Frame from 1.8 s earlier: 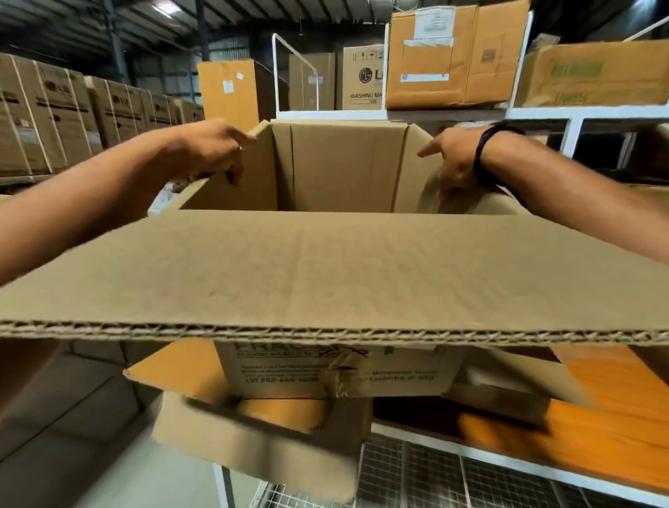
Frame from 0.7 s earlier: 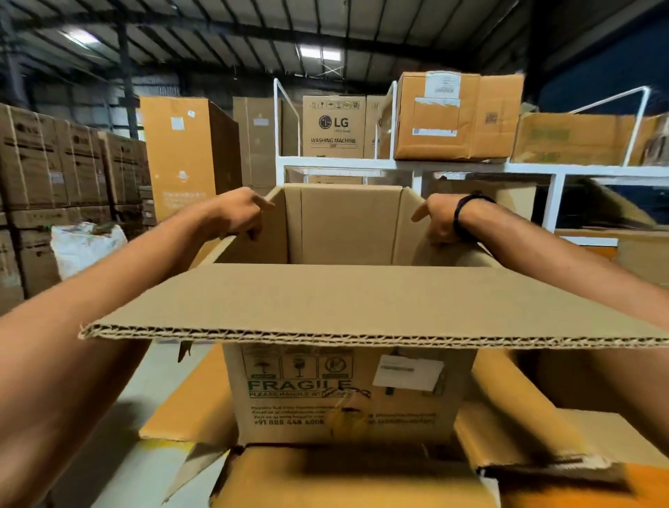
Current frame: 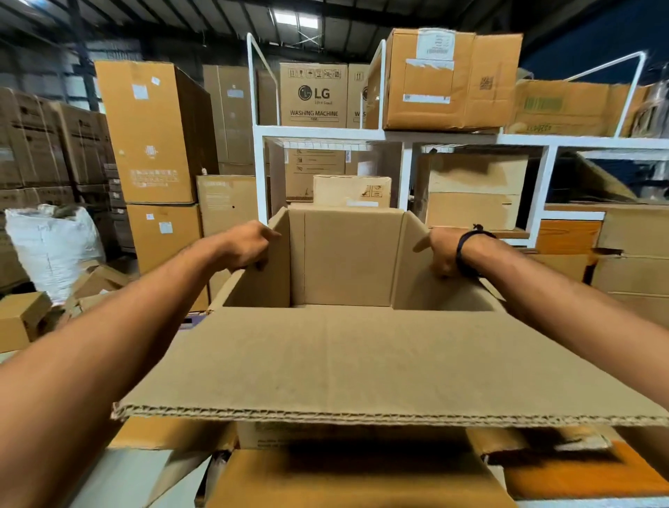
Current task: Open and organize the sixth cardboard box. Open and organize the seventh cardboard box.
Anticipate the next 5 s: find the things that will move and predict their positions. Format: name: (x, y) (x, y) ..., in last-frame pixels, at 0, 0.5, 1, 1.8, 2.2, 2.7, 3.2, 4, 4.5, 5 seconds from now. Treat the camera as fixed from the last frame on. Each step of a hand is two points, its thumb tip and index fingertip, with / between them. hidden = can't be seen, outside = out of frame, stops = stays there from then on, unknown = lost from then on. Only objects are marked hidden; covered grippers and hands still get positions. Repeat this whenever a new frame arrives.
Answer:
large cardboard box marked FRAGILE: (345, 330) (341, 375) (340, 381) (341, 378) (341, 374) (344, 375) (341, 377) (325, 347) stops
left hand: (257, 251)/(280, 235) (264, 303)/(280, 281) (283, 291)/(275, 273) (276, 325)/(269, 301) (284, 368)/(281, 320) (276, 415)/(280, 321) (292, 377)/(284, 328) (451, 399)/(438, 339) outside outside
right hand: (437, 272)/(418, 247) (426, 320)/(406, 291) (404, 322)/(408, 296) (435, 328)/(429, 308) (468, 383)/(431, 319) (430, 431)/(425, 334) (455, 423)/(427, 342) (568, 364)/(562, 322) outside outside

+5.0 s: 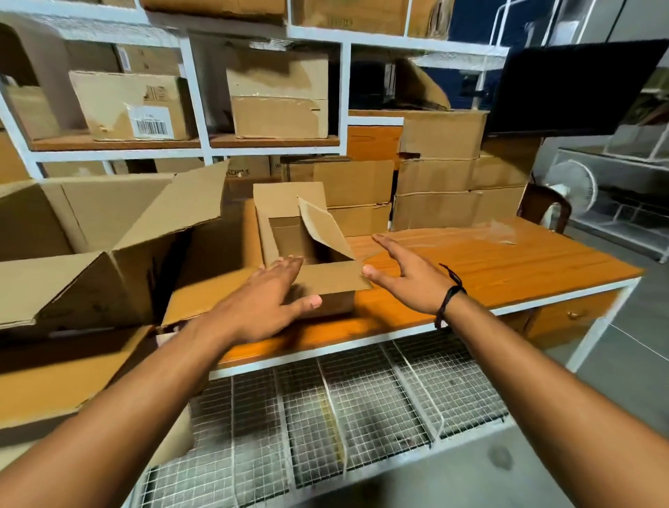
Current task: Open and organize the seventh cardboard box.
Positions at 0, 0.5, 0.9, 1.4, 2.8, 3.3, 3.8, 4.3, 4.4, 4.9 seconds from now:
small cardboard box with torn label: (306, 251) (307, 254) (306, 260) (313, 265) (366, 254) (371, 256) (371, 255) (368, 259) (367, 259) (371, 255)
left hand: (320, 297)/(306, 251) (324, 217)/(309, 212) (338, 227)/(326, 216) (324, 240)/(315, 223) (344, 240)/(332, 229) (348, 244)/(333, 228) (348, 243)/(333, 226) (337, 251)/(331, 225) (335, 248)/(332, 223) (333, 235)/(342, 221)
right hand: (363, 266)/(373, 230) (344, 230)/(351, 211) (325, 263)/(318, 241) (354, 255)/(331, 239) (390, 224)/(375, 217) (425, 241)/(426, 226) (424, 246)/(420, 222) (413, 248)/(403, 223) (418, 245)/(402, 223) (425, 233)/(405, 212)

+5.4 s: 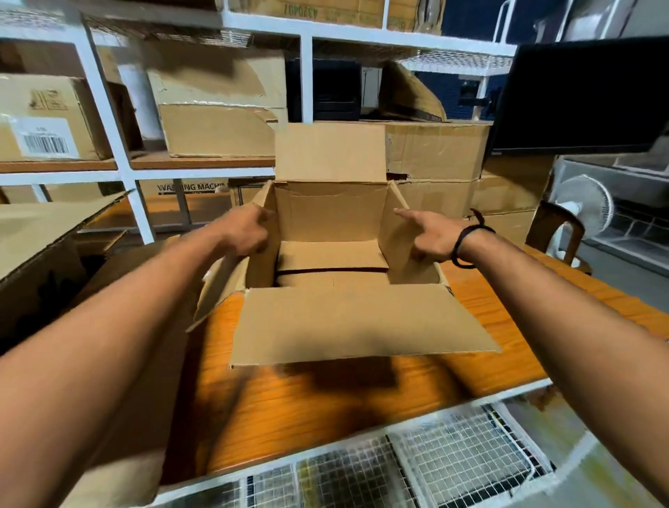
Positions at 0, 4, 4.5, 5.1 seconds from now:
small cardboard box with torn label: (334, 262) hidden outside outside

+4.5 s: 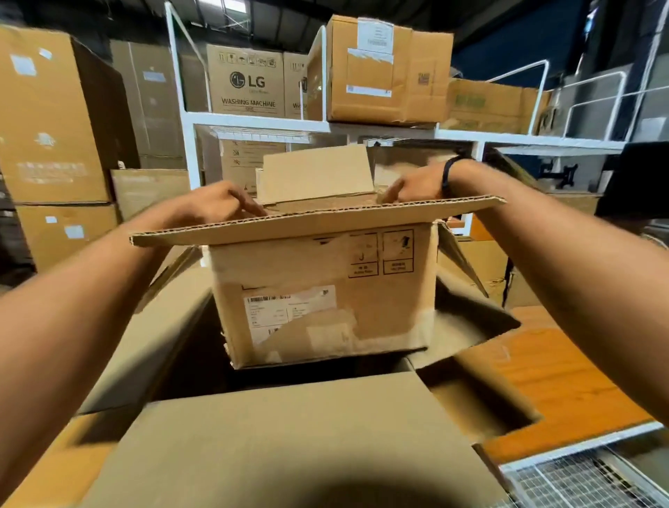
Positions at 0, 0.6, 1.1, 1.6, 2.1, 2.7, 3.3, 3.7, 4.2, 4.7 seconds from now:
large cardboard box marked FRAGILE: (287, 419) (287, 419) (287, 419) (287, 419) (287, 419) (287, 419) (287, 419) (287, 419) (301, 403) (329, 409)
small cardboard box with torn label: (322, 272) (272, 294) (285, 331) (290, 331) (296, 334) (295, 334) (293, 336) (290, 338) (292, 330) (311, 329)
left hand: (258, 211)/(263, 221) (178, 233)/(216, 244) (208, 311)/(240, 314) (235, 323)/(252, 311) (245, 345)/(237, 326) (250, 322)/(252, 305) (252, 326)/(250, 316) (225, 335)/(224, 309) (203, 339)/(233, 312) (223, 337)/(232, 321)
right hand: (387, 221)/(384, 216) (349, 244)/(344, 247) (355, 320)/(347, 313) (356, 329)/(348, 308) (355, 352)/(354, 319) (338, 337)/(337, 300) (347, 336)/(357, 298) (355, 337)/(357, 294) (387, 320)/(381, 314) (385, 324)/(379, 306)

